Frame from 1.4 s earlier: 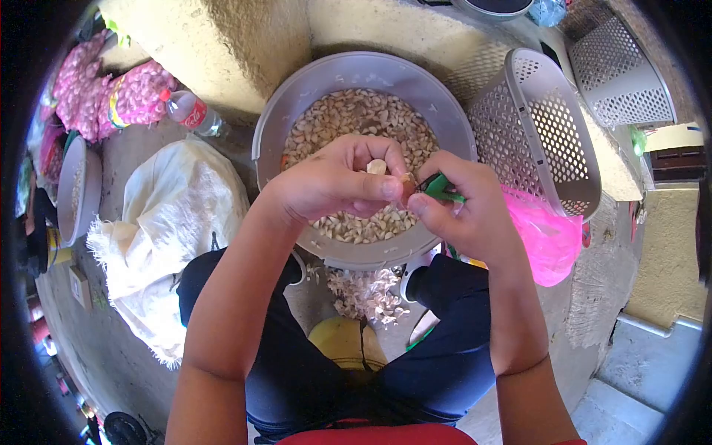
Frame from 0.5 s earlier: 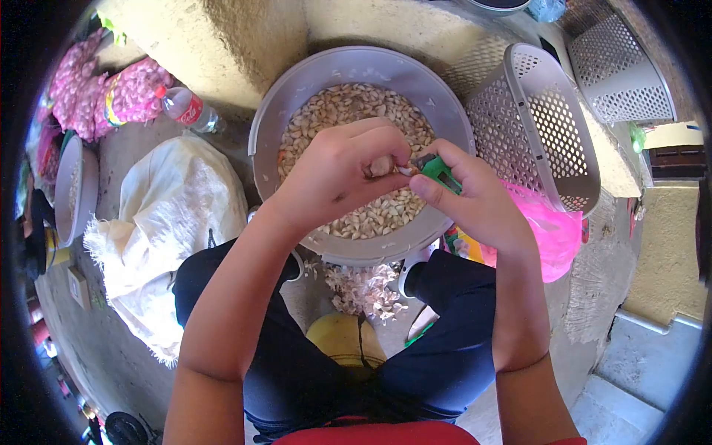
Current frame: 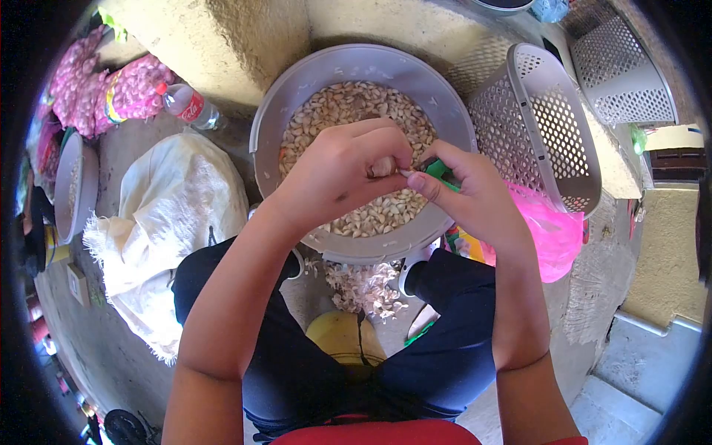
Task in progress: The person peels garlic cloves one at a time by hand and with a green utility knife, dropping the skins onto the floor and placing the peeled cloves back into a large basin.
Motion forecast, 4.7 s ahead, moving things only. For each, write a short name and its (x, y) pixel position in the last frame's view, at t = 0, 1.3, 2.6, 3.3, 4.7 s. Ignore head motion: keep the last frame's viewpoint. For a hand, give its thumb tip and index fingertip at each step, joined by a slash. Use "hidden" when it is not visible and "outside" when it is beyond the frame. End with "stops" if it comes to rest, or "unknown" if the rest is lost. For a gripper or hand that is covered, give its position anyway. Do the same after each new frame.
green utility knife: (438, 171) (442, 179) (459, 163) (450, 167) (439, 193)
garlic clove: (406, 174) (410, 183) (410, 161) (413, 149) (401, 138)
handful of garlic cloves: (383, 167) (384, 171) (371, 152) (375, 155) (365, 173)
left hand: (405, 184)/(399, 163) (417, 202)/(409, 183) (406, 163)/(407, 156) (413, 158)/(410, 149) (392, 135)/(406, 138)
right hand: (411, 182)/(424, 175) (413, 190)/(421, 188) (422, 174)/(431, 151) (420, 167)/(426, 152) (412, 148)/(413, 143)

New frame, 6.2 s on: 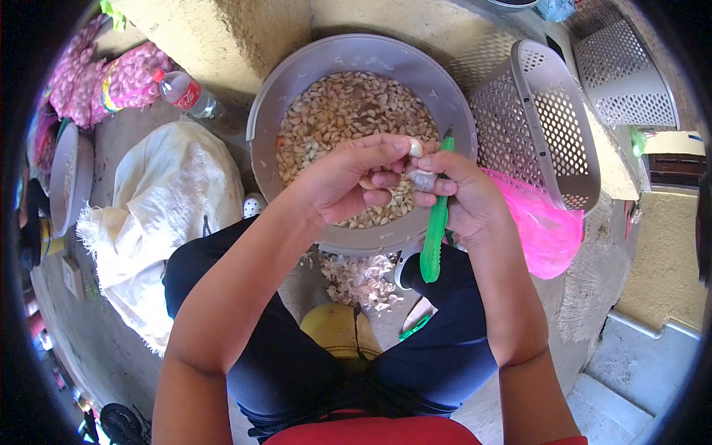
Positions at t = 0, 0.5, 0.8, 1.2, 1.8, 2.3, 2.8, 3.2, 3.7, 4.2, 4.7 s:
green utility knife: (437, 209) (437, 202) (454, 193) (347, 293) (443, 192) (438, 192) (430, 195) (446, 171) (453, 164) (450, 181) (447, 180)
garlic clove: (415, 147) (417, 134) (405, 113) (402, 121) (401, 134) (419, 125) (415, 123) (419, 138) (412, 145) (416, 180) (418, 174)
handful of garlic cloves: (368, 180) (371, 172) (356, 122) (354, 119) (357, 126) (370, 129) (367, 132) (373, 175) hidden hidden hidden
left hand: (404, 144)/(418, 153) (403, 131)/(416, 137) (391, 110)/(405, 114) (403, 127)/(399, 119) (401, 143)/(398, 133) (420, 135)/(413, 122) (405, 127)/(417, 125) (408, 134)/(414, 148) (405, 139)/(415, 152) (411, 170)/(409, 187) (414, 160)/(417, 180)
right hand: (422, 160)/(415, 154) (423, 147)/(412, 148) (425, 157)/(422, 152) (362, 295)/(351, 286) (418, 149)/(410, 139) (423, 137)/(422, 130) (415, 140)/(415, 144) (407, 157)/(423, 151) (438, 160)/(439, 150) (424, 194)/(434, 179) (420, 190)/(433, 180)

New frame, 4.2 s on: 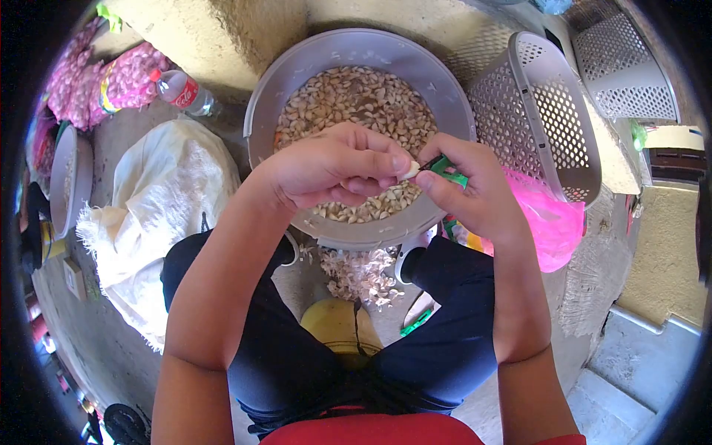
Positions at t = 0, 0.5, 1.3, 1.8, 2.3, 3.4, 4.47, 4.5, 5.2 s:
green utility knife: (445, 170) (443, 169) (453, 186) (449, 184) (449, 184) (447, 164) (440, 159) (439, 159) (425, 163)
garlic clove: (409, 169) (412, 163) (406, 126) (413, 126) (407, 138) (409, 147) hidden hidden hidden
left hand: (404, 158)/(403, 177) (407, 148)/(411, 169) (398, 120)/(409, 126) (412, 130)/(412, 131) (400, 125)/(407, 132) (404, 133)/(410, 142) (395, 122)/(400, 128) (394, 122)/(399, 128) (398, 132)/(398, 136)
right hand: (418, 184)/(429, 168) (414, 180)/(428, 169) (428, 131)/(425, 135) (415, 143)/(423, 146) (416, 147)/(421, 149) (416, 157)/(420, 154) (404, 148)/(411, 138) (404, 149)/(411, 138) (403, 163)/(415, 146)

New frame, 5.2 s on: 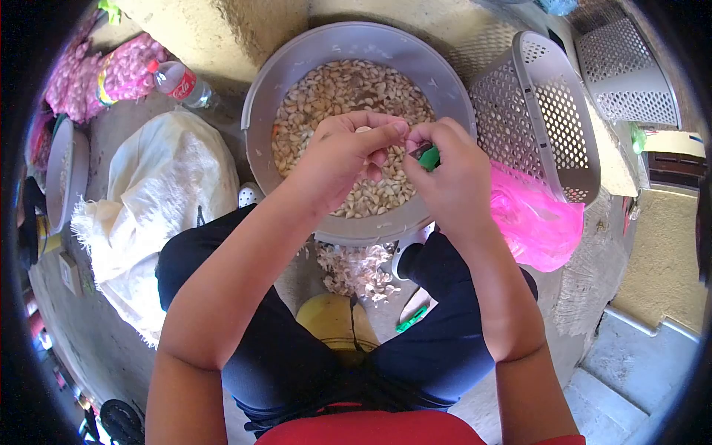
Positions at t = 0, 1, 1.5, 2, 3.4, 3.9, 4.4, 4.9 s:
green utility knife: (429, 159) (432, 155) (433, 154) (447, 173) (440, 148) stops
handful of garlic cloves: (364, 130) (358, 127) (367, 129) hidden (363, 156) (365, 155) (371, 126) (370, 125)
left hand: (403, 127)/(402, 132) (396, 123)/(400, 127) (406, 130)/(409, 135) (382, 96)/(399, 97) (406, 121)/(401, 127) stops
right hand: (407, 159)/(419, 142) (408, 152)/(413, 135) (410, 153)/(416, 139) (404, 174)/(406, 168) (406, 152)/(415, 141) (405, 152)/(415, 143) (410, 147)/(423, 139) unknown

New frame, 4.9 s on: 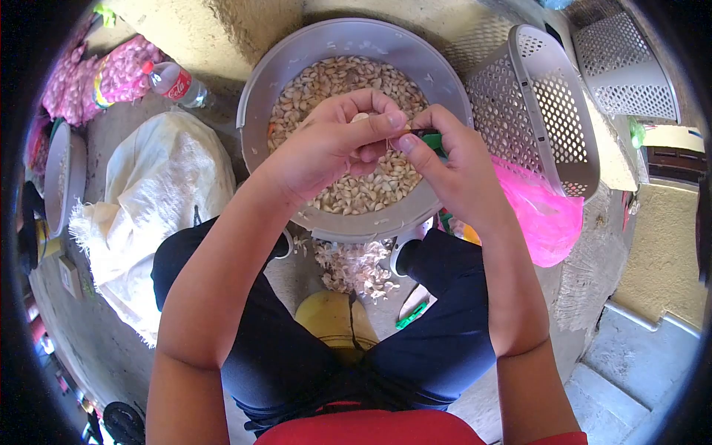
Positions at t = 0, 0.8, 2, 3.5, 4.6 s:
green utility knife: (431, 142) (427, 146) (429, 146) (472, 170) (454, 167)
garlic clove: (402, 129) (403, 126) (402, 131) (395, 113) (407, 132)
left hand: (400, 114)/(392, 124) (397, 109)/(388, 121) (396, 113)/(386, 130) (384, 93)/(387, 106) (405, 131)/(409, 137)

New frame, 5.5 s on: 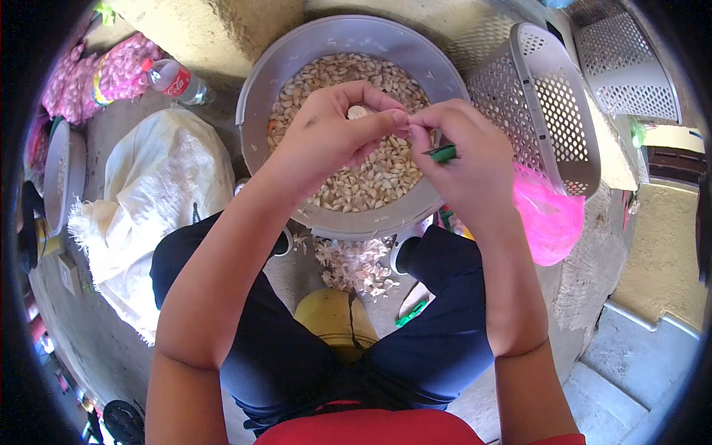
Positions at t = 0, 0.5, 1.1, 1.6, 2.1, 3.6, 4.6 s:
green utility knife: (444, 154) (449, 139) (443, 145) (435, 169) (447, 157) (446, 142) (435, 183)
left hand: (402, 117)/(397, 116) (402, 110)/(406, 110) (393, 100)/(394, 106) (401, 109)/(402, 109) (398, 105)/(398, 106) (402, 116)/(400, 120) (405, 119)/(404, 118)
right hand: (412, 148)/(423, 127) (413, 131)/(423, 122) (404, 131)/(414, 118) (410, 119)/(412, 130) (410, 123)/(412, 121) (411, 133)/(417, 123) (414, 119)/(411, 128)

